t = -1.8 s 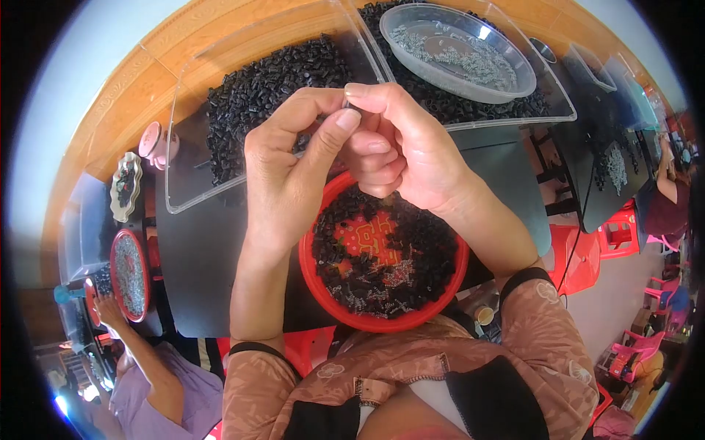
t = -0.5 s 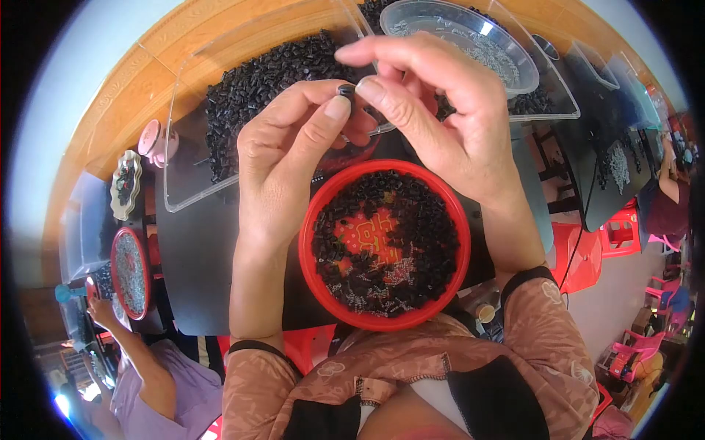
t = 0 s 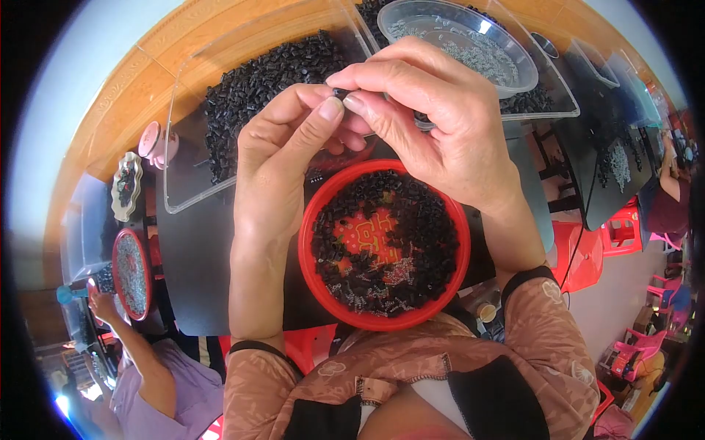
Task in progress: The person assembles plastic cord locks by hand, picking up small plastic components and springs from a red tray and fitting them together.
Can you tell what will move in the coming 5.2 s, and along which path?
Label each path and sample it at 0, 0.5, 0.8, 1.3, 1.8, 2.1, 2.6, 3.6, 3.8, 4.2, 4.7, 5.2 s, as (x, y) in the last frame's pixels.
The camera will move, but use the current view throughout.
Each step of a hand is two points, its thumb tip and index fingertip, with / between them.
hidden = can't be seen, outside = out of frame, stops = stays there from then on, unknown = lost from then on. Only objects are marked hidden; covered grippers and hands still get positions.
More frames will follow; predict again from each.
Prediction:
black plastic cord lock body: (339, 95) (346, 102) (354, 109) (355, 108) (361, 114) (354, 108) (353, 103) (354, 103) (354, 106) (352, 101) (343, 101) (340, 101)
left hand: (329, 102)/(344, 105) (339, 107)/(335, 104) (346, 112)/(342, 109) (343, 108)/(343, 108) (347, 113)/(346, 111) (343, 108)/(346, 106) (343, 107)/(343, 101) (341, 107)/(344, 104) (343, 108)/(345, 107) (340, 105)/(343, 102) (330, 98)/(336, 95) (321, 98)/(335, 108)
right hand: (361, 97)/(348, 81) (368, 100)/(363, 86) (373, 113)/(372, 100) (378, 113)/(371, 101) (380, 120)/(383, 106) (373, 110)/(372, 97) (376, 104)/(375, 93) (371, 109)/(371, 102) (371, 110)/(370, 110) (370, 100)/(364, 100) (369, 89)/(363, 81) (369, 93)/(346, 77)

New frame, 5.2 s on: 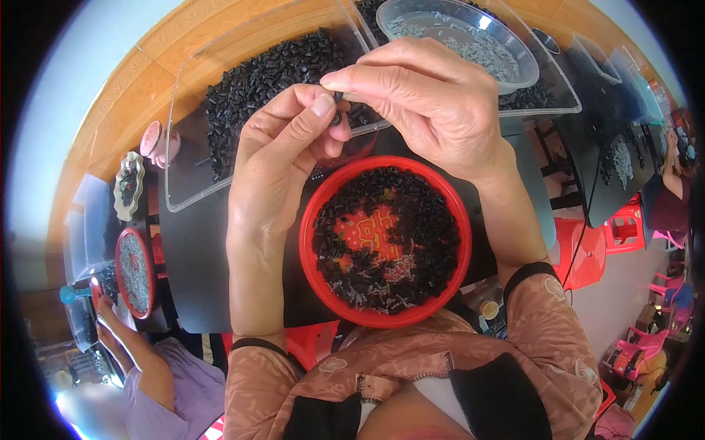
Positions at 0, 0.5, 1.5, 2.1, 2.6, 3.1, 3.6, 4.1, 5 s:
black plastic cord lock body: (337, 99) (350, 98) (346, 101) (356, 104) (353, 108) (355, 107) (365, 112) hidden hidden
left hand: (318, 96)/(332, 106) (348, 105)/(345, 104) (343, 103)/(333, 75) (345, 109)/(338, 100) (342, 111)/(338, 110) (339, 112)/(343, 110) (354, 115)/(348, 112) (216, 78)/(190, 54) (418, 237)/(437, 169)
right hand: (366, 90)/(342, 74) (366, 97)/(360, 88) (371, 96)/(363, 88) (371, 102)/(363, 99) (366, 111)/(356, 105) (366, 109)/(361, 106) (378, 116)/(373, 109) (375, 67)/(367, 60) (354, 312)/(366, 271)

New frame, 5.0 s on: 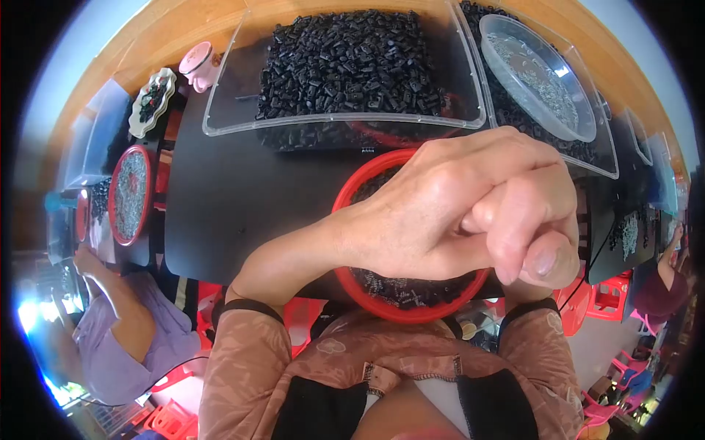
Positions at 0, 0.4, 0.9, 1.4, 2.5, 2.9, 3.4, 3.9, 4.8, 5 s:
left hand: (511, 240)/(558, 187) (520, 271)/(529, 227) (488, 230)/(489, 205) (502, 232)/(501, 205) (534, 204)/(516, 184) (505, 214)/(494, 191) (411, 209)/(404, 191) (359, 162)/(354, 156) (387, 188)/(385, 181) (385, 187)/(384, 179)
right hand: (569, 284)/(506, 257) (604, 260)/(565, 239) (576, 167)/(543, 150) (573, 162)/(541, 148) (544, 127)/(497, 118) (517, 100)/(465, 99) (368, 267)/(357, 248) (401, 267)/(395, 256) (400, 238)/(403, 232) (392, 230)/(395, 224)

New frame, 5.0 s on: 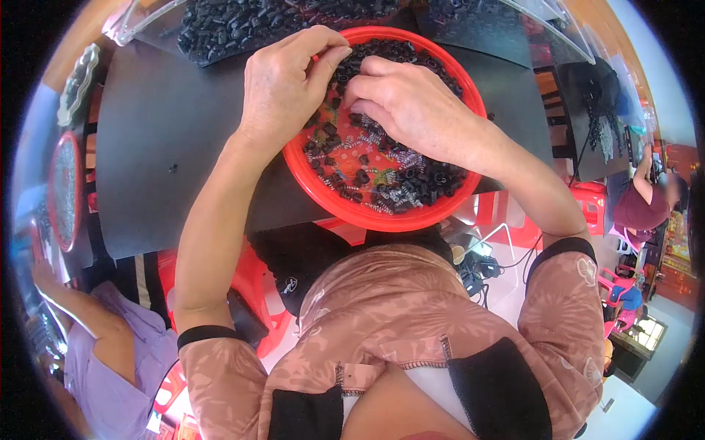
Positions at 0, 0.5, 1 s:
small metal spring: (356, 93) (357, 54) (356, 49)
left hand: (343, 52)/(339, 44) (350, 62)/(351, 61) (351, 49)/(355, 71)
right hand: (360, 108)/(362, 102) (371, 51)/(371, 49) (367, 50)/(362, 39)

